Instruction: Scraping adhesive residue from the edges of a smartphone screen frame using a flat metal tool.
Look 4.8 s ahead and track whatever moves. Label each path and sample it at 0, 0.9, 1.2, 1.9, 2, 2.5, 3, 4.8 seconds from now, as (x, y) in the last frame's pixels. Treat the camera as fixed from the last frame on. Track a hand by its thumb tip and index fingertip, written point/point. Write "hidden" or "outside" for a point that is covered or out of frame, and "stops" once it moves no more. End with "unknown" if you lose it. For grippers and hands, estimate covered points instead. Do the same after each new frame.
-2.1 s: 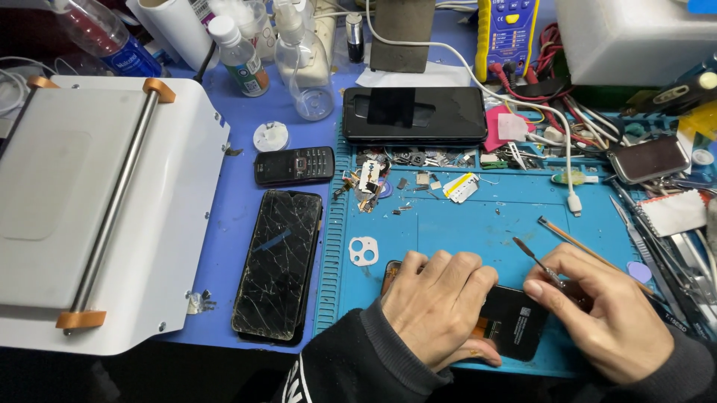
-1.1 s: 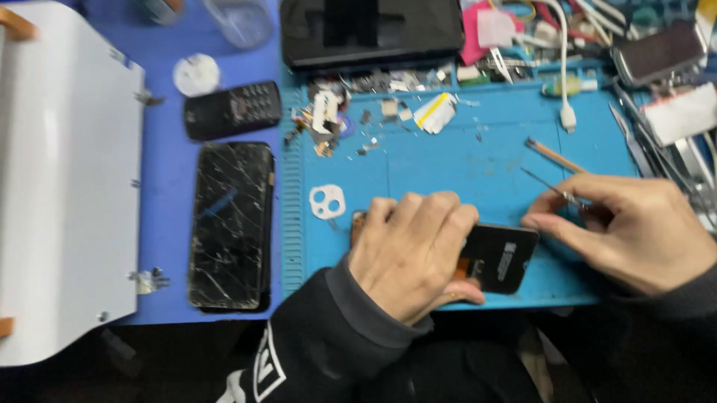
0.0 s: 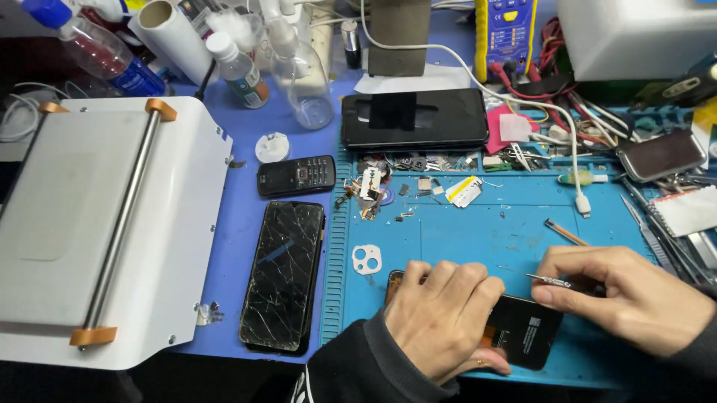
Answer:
smartphone screen panel with orange flex cable: (475, 320) (472, 321) (474, 324) (464, 323) (466, 330) (463, 347) (462, 363) (475, 329)
flat metal scraping tool: (578, 285) (554, 280) (587, 275) (693, 274) (689, 280) (650, 331) (630, 328) (671, 299)
left hand: (515, 375)/(495, 283) (513, 381)/(491, 285) (516, 381)/(492, 286) (504, 390)/(490, 297) (510, 396)/(491, 301) (476, 384)/(481, 300) (474, 401)/(483, 318) (503, 363)/(501, 344)
right hand: (532, 296)/(548, 299) (541, 295)/(547, 294) (567, 280)/(569, 279) (689, 267)/(663, 289) (709, 280)/(680, 293) (605, 310)/(591, 302) (593, 308)/(569, 299) (673, 281)/(656, 264)

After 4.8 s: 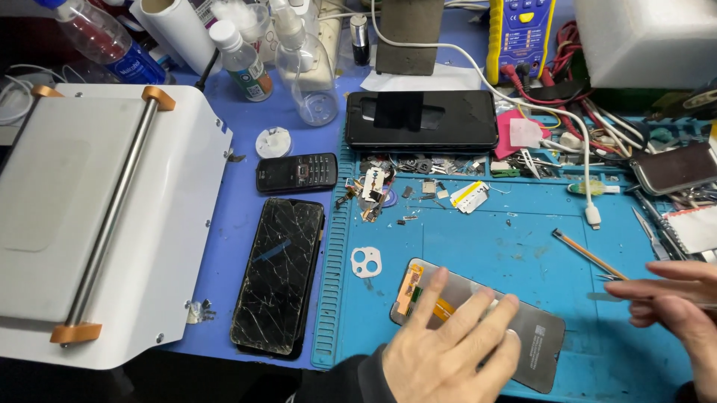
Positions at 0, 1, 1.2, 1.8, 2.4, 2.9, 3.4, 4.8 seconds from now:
flat metal scraping tool: (668, 301) (640, 355) (678, 384) (651, 375) (653, 375) (653, 374) (658, 376) (608, 338)
left hand: (503, 359)/(502, 341) (507, 343)/(505, 330) (512, 350)/(509, 334) (502, 346)/(505, 336) (501, 347)/(505, 333) (503, 349)/(504, 334) (504, 351)/(506, 333) (499, 341)/(501, 332)
right hand: (671, 284)/(655, 266) (593, 345)/(590, 331) (628, 363)/(615, 357) (609, 352)/(594, 350) (617, 353)/(610, 358) (615, 351)/(599, 350) (625, 358)/(611, 359) (574, 325)/(580, 329)

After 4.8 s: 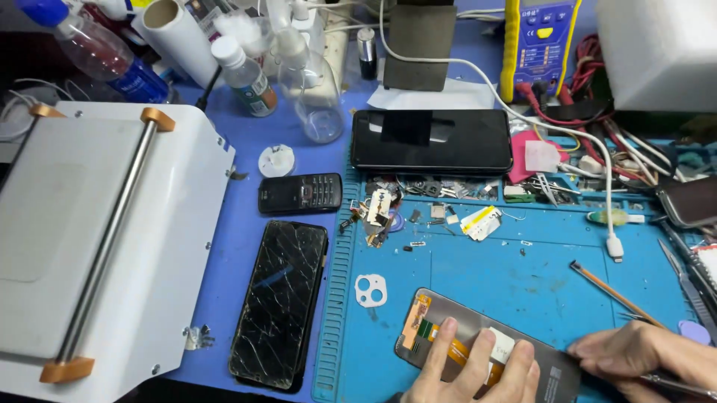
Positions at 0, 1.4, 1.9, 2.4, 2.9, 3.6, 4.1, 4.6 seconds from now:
flat metal scraping tool: (641, 376) (656, 377) (659, 383) (653, 383) (661, 402) (658, 402) outside outside
left hand: (522, 378)/(524, 368) (523, 375)/(525, 374) (521, 377)/(527, 372) (521, 381)/(529, 373) (514, 398)/(526, 371) (515, 387)/(519, 363) stops
right hand: (601, 359)/(609, 365) (614, 362)/(619, 365) (607, 368)/(620, 370) (603, 370)/(618, 372) (611, 388)/(626, 389) (605, 384)/(615, 378) (620, 389)/(623, 392) (620, 387)/(621, 395)

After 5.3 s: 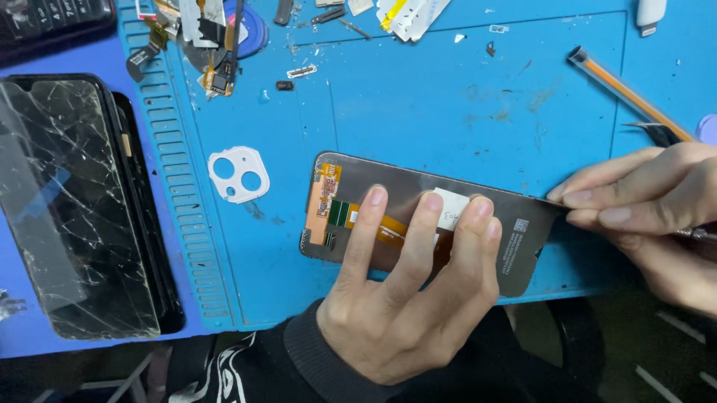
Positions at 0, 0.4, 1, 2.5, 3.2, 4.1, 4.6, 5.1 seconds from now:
flat metal scraping tool: (668, 227) (652, 224) (663, 227) (659, 228) (668, 225) (666, 232) (656, 230) (667, 231)
right hand: (592, 213)/(609, 213) (590, 210)/(603, 212) (594, 210)/(609, 209) (592, 210)/(598, 218) (594, 210)/(606, 219) (595, 211)/(607, 218) (581, 207)/(595, 217) (591, 211)/(607, 221)

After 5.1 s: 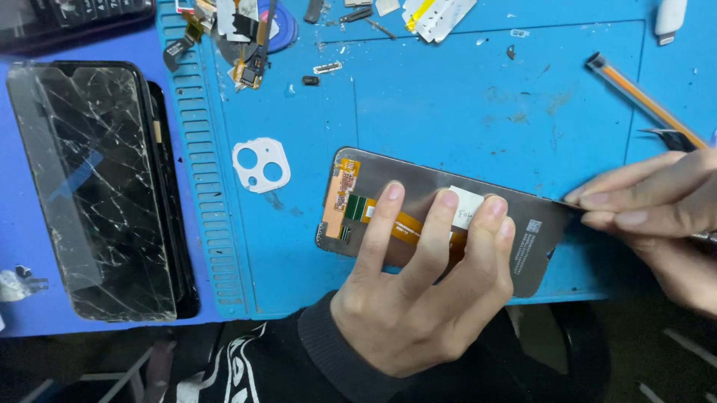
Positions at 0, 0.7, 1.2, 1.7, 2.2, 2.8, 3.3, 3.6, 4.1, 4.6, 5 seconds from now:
flat metal scraping tool: (677, 231) (661, 211) (669, 217) (670, 214) (671, 202) (675, 178) (678, 203) (668, 215) stops
right hand: (601, 210)/(618, 221) (590, 205)/(599, 204) (598, 207)/(602, 217) (602, 207)/(612, 208) (614, 195)/(621, 197) (635, 178)/(649, 193) (615, 193)/(602, 192) (596, 198)/(592, 199) (592, 209)/(587, 218) (594, 209)/(606, 218) (598, 203)/(589, 216)

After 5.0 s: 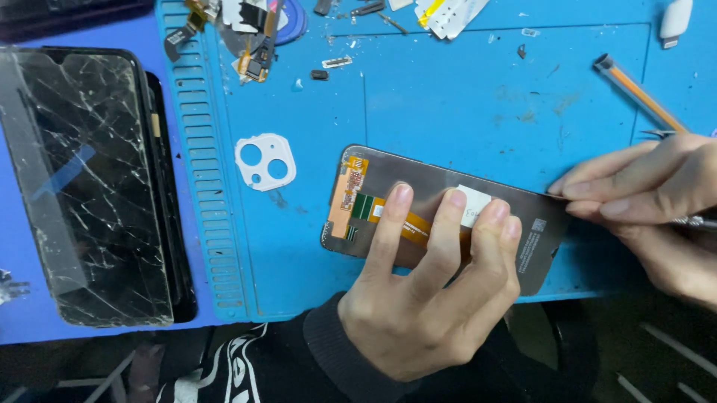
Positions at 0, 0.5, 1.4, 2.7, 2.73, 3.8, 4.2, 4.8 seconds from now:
flat metal scraping tool: (668, 217) (673, 218) (670, 227) (672, 228) (672, 228) (661, 221) (675, 225) (680, 226)
left hand: (489, 244)/(498, 231) (492, 242)/(497, 231) (489, 243)/(494, 237) (488, 246)/(496, 236) (488, 245)/(495, 236) (491, 249)/(490, 243) (490, 248)/(486, 246) (489, 246)/(493, 240)
right hand: (601, 201)/(593, 214) (603, 201)/(593, 217) (597, 202)/(607, 214) (604, 201)/(597, 221) (603, 203)/(592, 220) (589, 208)/(605, 223) (587, 207)/(600, 225) (603, 205)/(611, 211)

